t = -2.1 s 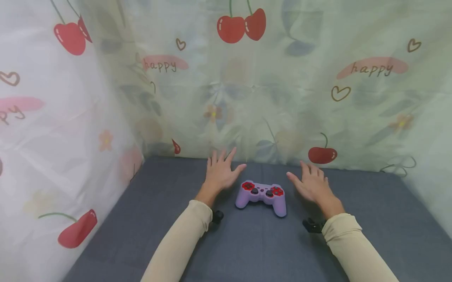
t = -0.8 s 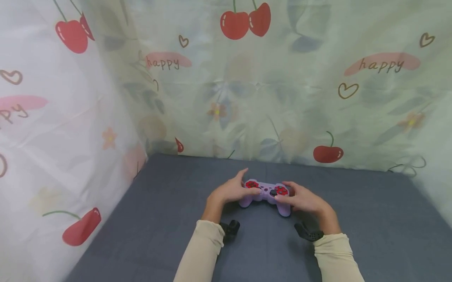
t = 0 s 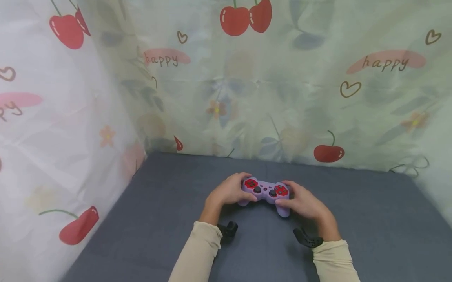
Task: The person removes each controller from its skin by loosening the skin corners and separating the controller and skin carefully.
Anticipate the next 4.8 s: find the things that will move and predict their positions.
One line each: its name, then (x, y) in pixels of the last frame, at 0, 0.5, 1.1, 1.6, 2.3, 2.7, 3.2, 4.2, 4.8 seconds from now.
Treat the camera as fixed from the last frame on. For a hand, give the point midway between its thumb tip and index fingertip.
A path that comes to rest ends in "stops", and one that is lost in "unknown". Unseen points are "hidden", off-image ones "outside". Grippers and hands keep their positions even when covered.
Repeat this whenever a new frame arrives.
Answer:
red game controller: (266, 190) (266, 184) (262, 174) (261, 176) (261, 183) (260, 185) (260, 186) (262, 192) (263, 191)
purple silicone controller skin: (266, 193) (266, 187) (262, 175) (262, 178) (261, 186) (261, 188) (262, 189) (262, 194) (263, 193)
left hand: (254, 185) (254, 178) (254, 163) (254, 169) (256, 174) (256, 175) (258, 176) (263, 185) (261, 186)
right hand: (277, 190) (278, 182) (276, 174) (274, 175) (269, 183) (268, 188) (268, 189) (266, 193) (270, 193)

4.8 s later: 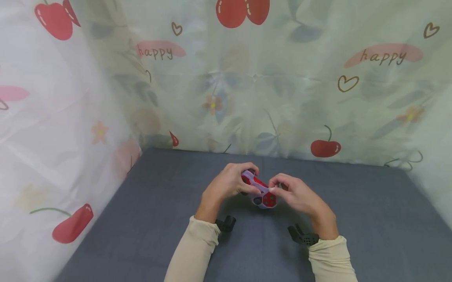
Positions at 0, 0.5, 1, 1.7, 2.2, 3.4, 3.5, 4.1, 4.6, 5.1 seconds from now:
right hand: (268, 189) (271, 188) (273, 190) (272, 191) (273, 188) (274, 182) (275, 184) (276, 188) (280, 187) (279, 185)

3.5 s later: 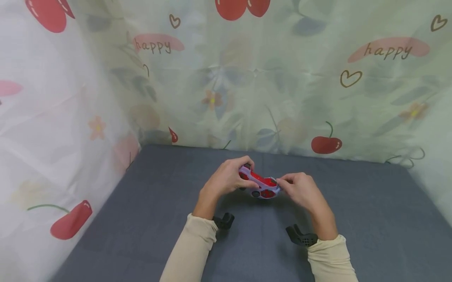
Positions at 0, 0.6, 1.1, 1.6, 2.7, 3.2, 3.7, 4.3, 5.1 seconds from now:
red game controller: (260, 182) (261, 183) (263, 184) (262, 184) (262, 184) (262, 185) (264, 187) (262, 185) (254, 161)
purple silicone controller skin: (261, 186) (261, 188) (263, 189) (262, 188) (262, 189) (261, 190) (263, 192) (261, 191) (259, 164)
left hand: (255, 177) (256, 179) (258, 181) (258, 182) (256, 183) (256, 183) (258, 185) (256, 183) (249, 158)
right hand: (275, 181) (276, 186) (280, 184) (279, 182) (276, 183) (269, 181) (270, 181) (271, 184) (274, 162)

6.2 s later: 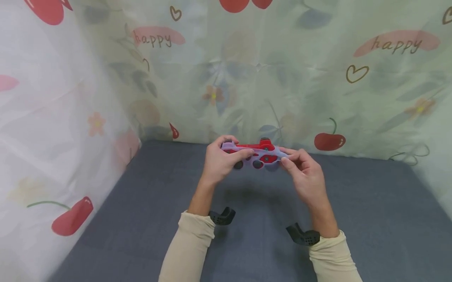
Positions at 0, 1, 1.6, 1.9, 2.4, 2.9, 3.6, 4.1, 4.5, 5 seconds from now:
red game controller: (251, 151) (251, 150) (253, 152) (250, 149) (253, 151) (258, 154) (266, 160) (272, 165) (270, 169) (265, 166)
purple silicone controller skin: (257, 155) (258, 155) (259, 157) (257, 154) (258, 155) (262, 158) (267, 163) (271, 169) (270, 172) (265, 166)
left hand: (243, 146) (244, 147) (247, 149) (242, 145) (246, 147) (251, 150) (260, 158) (262, 162) (259, 163) (252, 151)

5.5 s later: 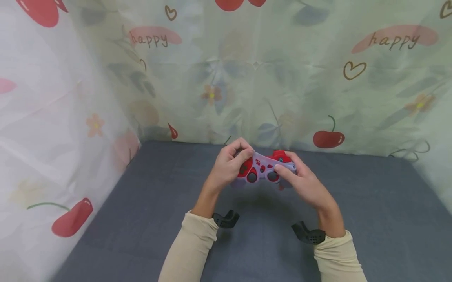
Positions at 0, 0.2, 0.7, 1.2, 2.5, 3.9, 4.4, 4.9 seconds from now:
red game controller: (263, 166) (263, 169) (266, 172) (267, 172) (274, 174) (284, 164) (287, 164) (281, 163)
purple silicone controller skin: (263, 167) (262, 169) (265, 173) (266, 172) (272, 172) (282, 167) (285, 168) (279, 167)
left hand: (252, 153) (254, 157) (258, 160) (256, 156) (254, 151) (258, 157) (264, 161) (260, 159)
right hand: (273, 160) (271, 158) (273, 158) (276, 159) (283, 161) (296, 151) (300, 149) (296, 148)

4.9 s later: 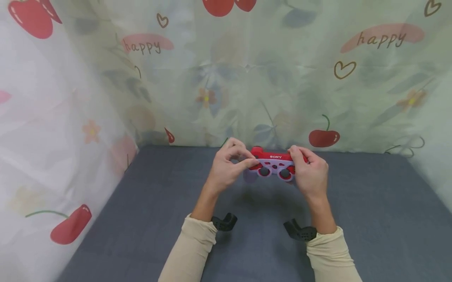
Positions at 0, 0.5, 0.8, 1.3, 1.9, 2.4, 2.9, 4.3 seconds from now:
left hand: (254, 160) (252, 155) (250, 154) (253, 159) (258, 158) (257, 164) (260, 167) (261, 167)
right hand: (289, 148) (293, 147) (297, 145) (298, 144) (293, 146) (291, 147) (287, 149) (285, 152)

